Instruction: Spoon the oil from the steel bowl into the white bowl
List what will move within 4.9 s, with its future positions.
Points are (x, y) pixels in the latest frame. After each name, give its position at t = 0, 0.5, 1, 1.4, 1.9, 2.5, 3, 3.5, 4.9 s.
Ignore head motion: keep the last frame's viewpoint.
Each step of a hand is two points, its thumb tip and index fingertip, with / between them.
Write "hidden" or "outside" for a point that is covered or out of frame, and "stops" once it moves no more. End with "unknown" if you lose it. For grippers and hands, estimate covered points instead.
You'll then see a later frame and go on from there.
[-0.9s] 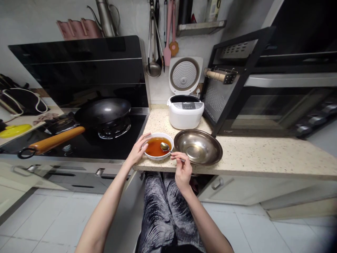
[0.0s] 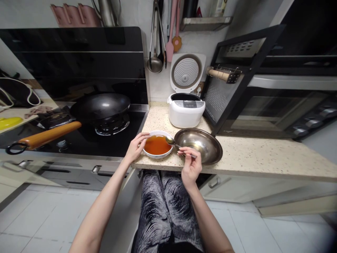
small metal spoon: (178, 147) (195, 146) (195, 150) (193, 153) (189, 151) (189, 152) (178, 150) (166, 150) (169, 149)
right hand: (188, 153)/(185, 154) (205, 154)/(202, 153) (200, 158)/(196, 158) (189, 163)/(185, 161) (187, 161)/(182, 160) (190, 162)/(181, 160) (185, 162)/(180, 159) (171, 158)/(167, 159) (178, 157)/(174, 157)

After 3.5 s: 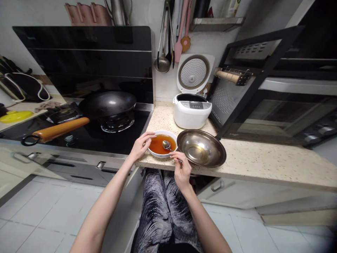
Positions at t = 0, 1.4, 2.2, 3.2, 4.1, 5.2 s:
small metal spoon: (171, 150) (175, 150) (191, 149) (193, 154) (172, 152) (181, 149)
right hand: (176, 158)/(172, 159) (184, 158)/(180, 157) (199, 159)/(196, 158) (196, 168)/(187, 164) (177, 159)/(173, 160) (193, 157)/(190, 158)

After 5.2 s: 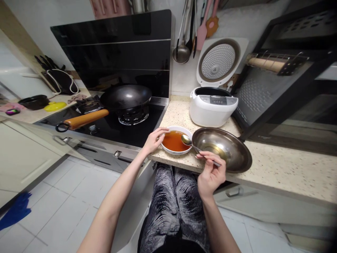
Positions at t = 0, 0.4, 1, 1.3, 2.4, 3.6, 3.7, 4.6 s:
small metal spoon: (196, 148) (218, 152) (214, 153) (214, 153) (185, 149) (199, 149) (204, 150) (217, 153)
right hand: (210, 159)/(207, 159) (230, 164)/(227, 163) (216, 165)/(210, 160) (214, 166)/(207, 159) (188, 158)/(183, 157) (210, 162)/(207, 161) (215, 163)/(212, 161) (219, 165)/(215, 161)

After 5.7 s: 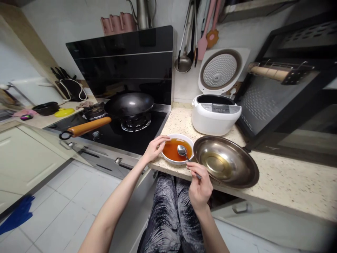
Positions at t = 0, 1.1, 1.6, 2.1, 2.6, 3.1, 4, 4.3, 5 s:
small metal spoon: (187, 159) (191, 159) (193, 158) (216, 163) (224, 169) (220, 167) (183, 158) stops
right hand: (193, 171)/(189, 169) (200, 171)/(196, 170) (203, 171)/(198, 171) (227, 178)/(224, 176) (230, 182)/(226, 179) (222, 182)/(213, 175) (189, 168)/(184, 166) (189, 168)/(184, 166) (192, 168)/(188, 168)

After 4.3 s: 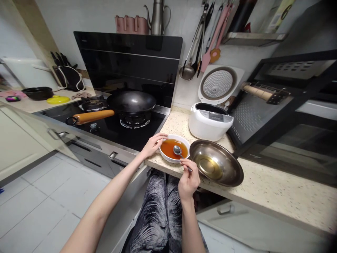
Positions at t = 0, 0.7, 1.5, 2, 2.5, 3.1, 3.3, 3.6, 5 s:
small metal spoon: (181, 157) (181, 157) (187, 158) (204, 161) (209, 164) (206, 162) (205, 162) (206, 163) (183, 159)
right hand: (186, 166)/(182, 164) (188, 166)/(184, 166) (196, 169)/(192, 168) (212, 175)/(209, 172) (213, 172)/(209, 170) (207, 172)/(203, 166) (207, 173)/(202, 166) (207, 173)/(202, 168) (187, 168)/(182, 166)

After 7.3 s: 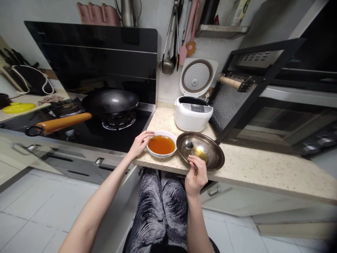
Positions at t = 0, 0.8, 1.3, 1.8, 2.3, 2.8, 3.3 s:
small metal spoon: (192, 153) (170, 152) (170, 153) (170, 153) (172, 153) (178, 151) (192, 153)
right hand: (192, 163)/(188, 160) (173, 162)/(169, 161) (172, 161)/(169, 161) (175, 160)/(171, 160) (178, 162)/(174, 161) (185, 163)/(182, 162) (196, 164)/(193, 161)

